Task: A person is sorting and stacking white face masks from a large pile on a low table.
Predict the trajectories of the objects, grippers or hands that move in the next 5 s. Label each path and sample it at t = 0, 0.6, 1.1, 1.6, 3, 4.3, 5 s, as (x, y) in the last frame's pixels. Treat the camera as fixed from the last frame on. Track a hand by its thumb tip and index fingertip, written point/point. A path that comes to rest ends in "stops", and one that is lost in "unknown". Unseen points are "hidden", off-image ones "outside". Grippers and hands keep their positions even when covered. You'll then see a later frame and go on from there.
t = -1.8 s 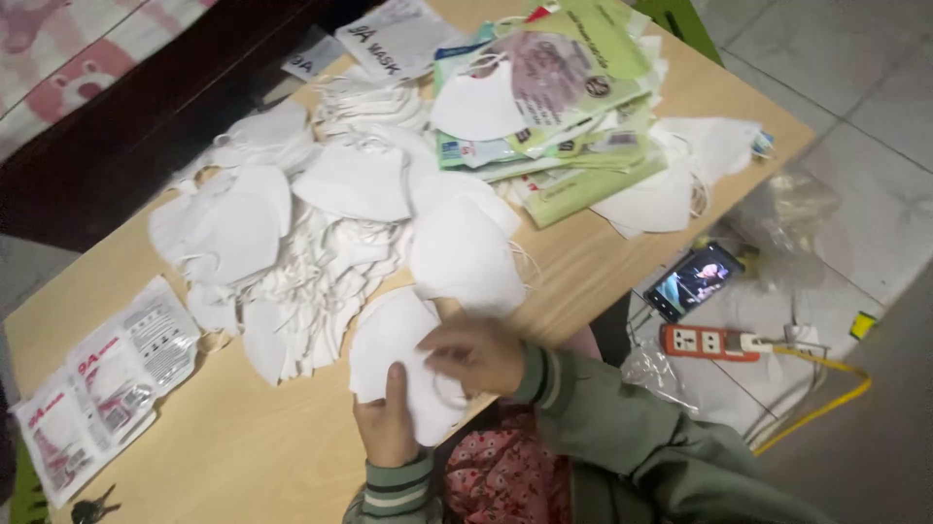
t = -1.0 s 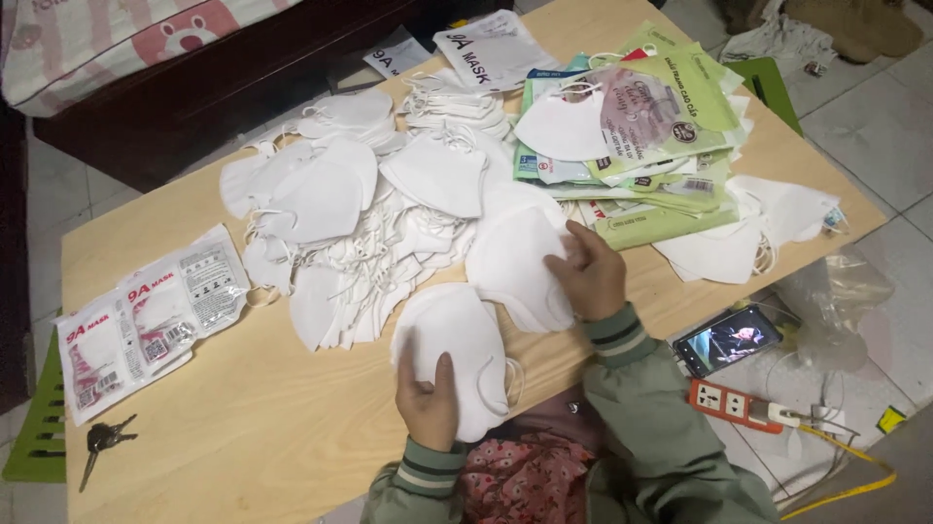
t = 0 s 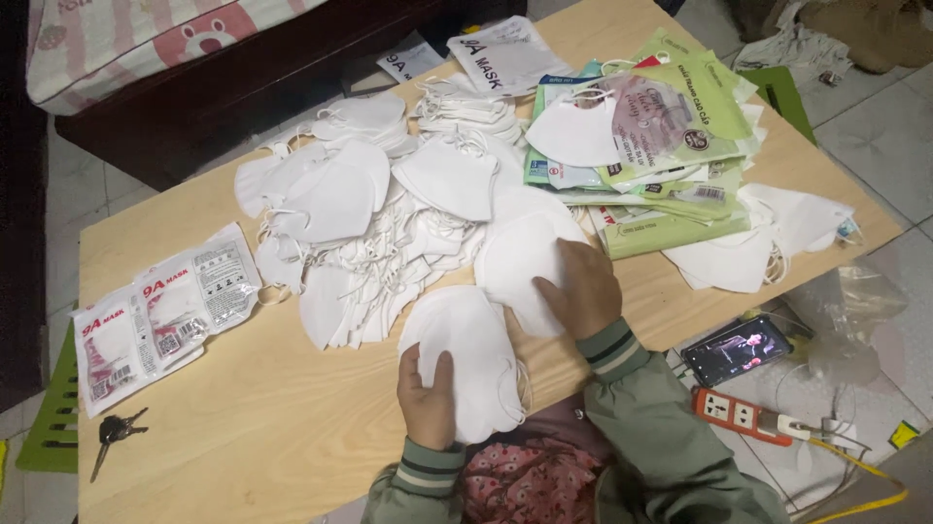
white face mask: (519, 271) (522, 269) (522, 275) (520, 293) (480, 365) hidden hidden
white face mask: hidden hidden hidden hidden (526, 267) (478, 357) hidden
white face mask: hidden hidden hidden hidden hidden (521, 268) (496, 321)
left hand: (446, 360)/(431, 343) (451, 358)/(451, 344) stops
right hand: (539, 279)/(560, 240) (550, 273)/(561, 246) (552, 267)/(560, 258) (549, 295)/(551, 278) (565, 268)/(572, 254) (540, 279)/(557, 243) (534, 320)/(535, 304)

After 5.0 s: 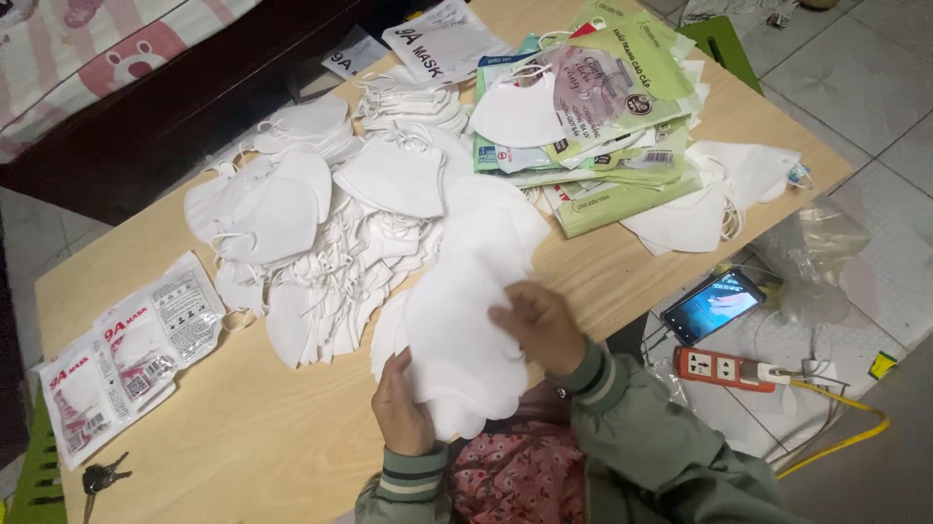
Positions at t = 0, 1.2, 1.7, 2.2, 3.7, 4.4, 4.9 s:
white face mask: (461, 320) (444, 355) hidden hidden hidden hidden hidden
white face mask: hidden (494, 245) (452, 353) (455, 356) hidden hidden hidden
white face mask: hidden hidden (494, 239) (490, 240) (467, 330) (455, 376) (455, 376)
left hand: (398, 370)/(417, 353) (419, 364)/(391, 337) (412, 367)/(414, 348) (412, 368)/(414, 346) (417, 368)/(402, 355) (421, 367)/(420, 354) (422, 365)/(420, 352)
right hand: (497, 315)/(497, 298) (531, 250)/(536, 224) (470, 346)/(460, 319) (510, 257)/(533, 204) (487, 265)/(485, 250) (495, 249)/(498, 233) (514, 242)/(518, 225)

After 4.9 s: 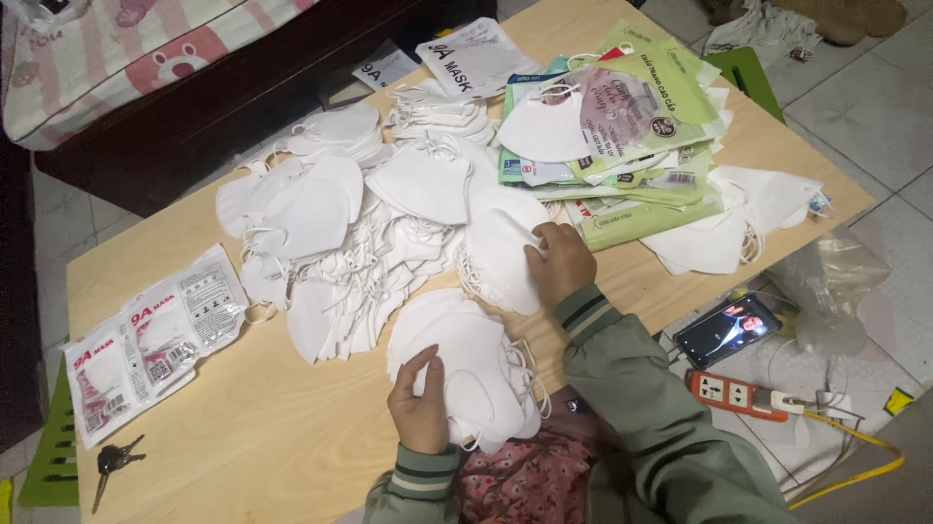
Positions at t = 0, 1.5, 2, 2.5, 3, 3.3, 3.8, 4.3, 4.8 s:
white face mask: (506, 250) (472, 365) (472, 365) hidden hidden hidden hidden hidden hidden
white face mask: hidden (504, 247) (515, 247) (450, 349) (463, 364) stops
white face mask: hidden hidden hidden (507, 231) (507, 231) (507, 231) (492, 250) (487, 255) (547, 283)
left hand: (438, 364)/(436, 352) (433, 363)/(436, 358) (440, 364)/(435, 344) (371, 382)/(407, 342) (422, 360)/(423, 344) (425, 362)/(429, 354) (435, 368)/(397, 339) (435, 369)/(434, 353) (432, 369)/(431, 352)
right hand: (532, 250)/(537, 234) (530, 254)/(545, 217) (542, 259)/(552, 243) (492, 344)/(483, 331) (515, 249)/(536, 204) (522, 244)/(537, 206) (531, 242)/(530, 238) (529, 253)/(530, 238) (590, 249)/(593, 232)

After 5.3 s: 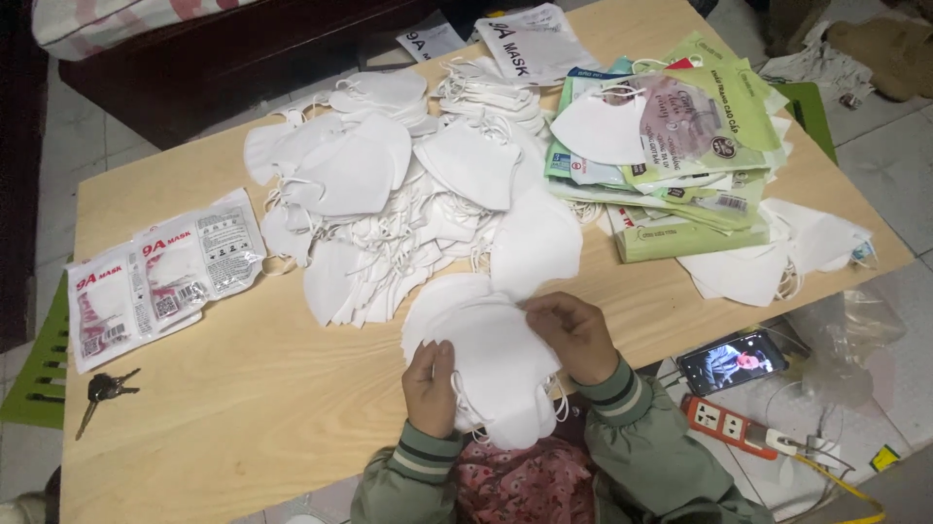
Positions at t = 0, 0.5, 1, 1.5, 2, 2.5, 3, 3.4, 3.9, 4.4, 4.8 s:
white face mask: hidden (603, 291) (496, 357) (498, 371) (498, 371) (498, 371) hidden hidden hidden hidden hidden
white face mask: (535, 245) (535, 245) (535, 245) (535, 245) (531, 254) (602, 300) (497, 366) (568, 350) (494, 366) stops
left hand: (448, 349)/(455, 351) (443, 349)/(453, 350) (430, 351)/(428, 321) (457, 355)/(440, 326) (457, 357)/(459, 342) (458, 356)/(460, 341) (451, 355)/(455, 342) (449, 353)/(457, 339) (463, 364)/(446, 342) (460, 361)/(452, 352) (461, 361)/(453, 352)
right hand: (534, 321)/(526, 311) (675, 270)/(680, 261) (542, 318)/(537, 306) (549, 266)/(565, 233) (575, 254)/(579, 237) (667, 268)/(676, 250) (542, 326)/(537, 308) (611, 300)/(614, 286) (527, 334)/(521, 322) (550, 255)/(572, 216) (557, 252)/(564, 243)

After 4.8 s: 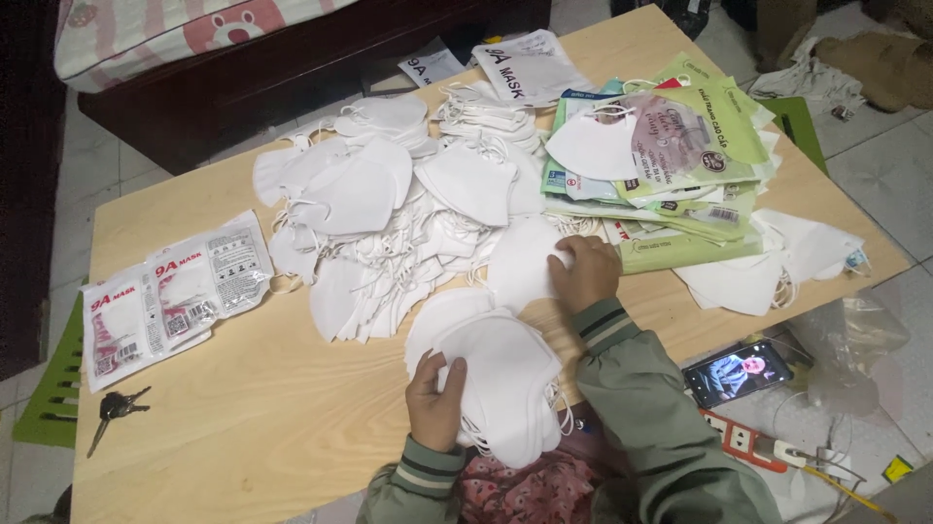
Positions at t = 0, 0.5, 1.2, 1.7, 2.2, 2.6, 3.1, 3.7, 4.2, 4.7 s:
stack of white face masks: (485, 374) (485, 374) (485, 374) (485, 374) (485, 374) (485, 374) (485, 374) (485, 374) (484, 356) (526, 313)
white face mask: (525, 262) (521, 263) (545, 336) (488, 369) (497, 373) (501, 370) (501, 370) hidden hidden hidden
white face mask: hidden hidden hidden (522, 258) (522, 258) (522, 258) (534, 256) (477, 360) (338, 348) (380, 358)
left hand: (463, 369)/(456, 361) (461, 369)/(454, 361) (461, 368)/(458, 360) (444, 354)/(455, 355) (434, 360)/(457, 354) (458, 370)/(437, 347) (467, 363)/(463, 342) (443, 361)/(440, 335) (376, 365)/(379, 364) (388, 395)/(373, 372)
right hand: (555, 259)/(561, 250) (551, 255)/(557, 249) (571, 284)/(575, 271) (525, 311)/(516, 305) (531, 321)/(522, 316) (547, 267)/(554, 248) (546, 259)/(551, 248) (501, 336)/(495, 324) (457, 451)/(429, 378) (494, 377)/(484, 357)

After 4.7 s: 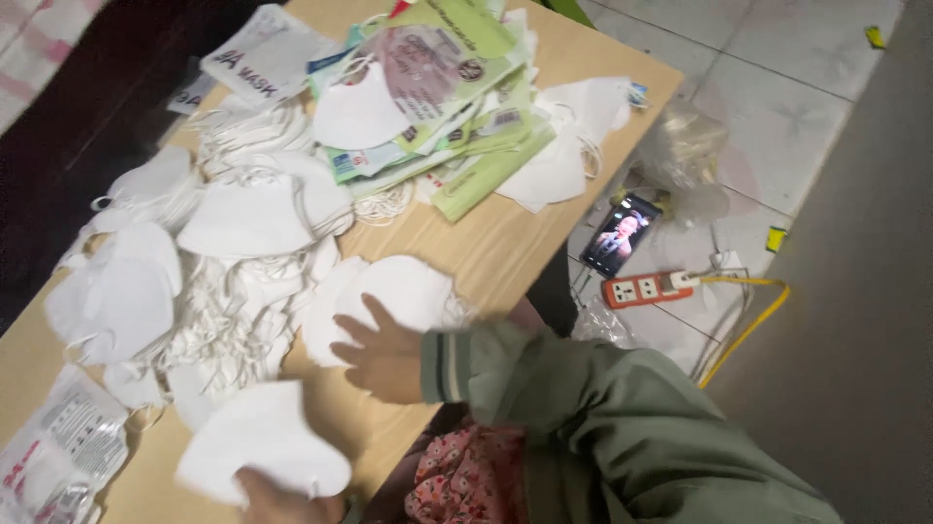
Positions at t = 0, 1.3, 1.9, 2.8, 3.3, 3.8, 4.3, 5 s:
stack of white face masks: (382, 310) (365, 293) (310, 328) stops
white face mask: (262, 441) (333, 405) (329, 408) hidden hidden hidden hidden hidden
white face mask: hidden (416, 266) (398, 286) (350, 393) (350, 394) hidden hidden hidden
white face mask: hidden hidden hidden (412, 267) (409, 364) (359, 402) (369, 392) hidden
white face mask: hidden hidden hidden hidden hidden (402, 275) (417, 266) (345, 409)
left hand: (297, 466)/(268, 456) (336, 419)/(309, 396) (326, 415)/(310, 387) (301, 415)/(315, 393) (308, 413)/(309, 392) (327, 410)/(275, 404) (327, 414)/(325, 391) (317, 422)/(330, 416)
right hand: (379, 391)/(362, 377) (406, 251)/(399, 192) (415, 236)/(411, 219) (366, 346)/(347, 325) (409, 303)/(393, 287) (354, 350)/(331, 341) (425, 257)/(436, 202) (363, 384)/(346, 356)

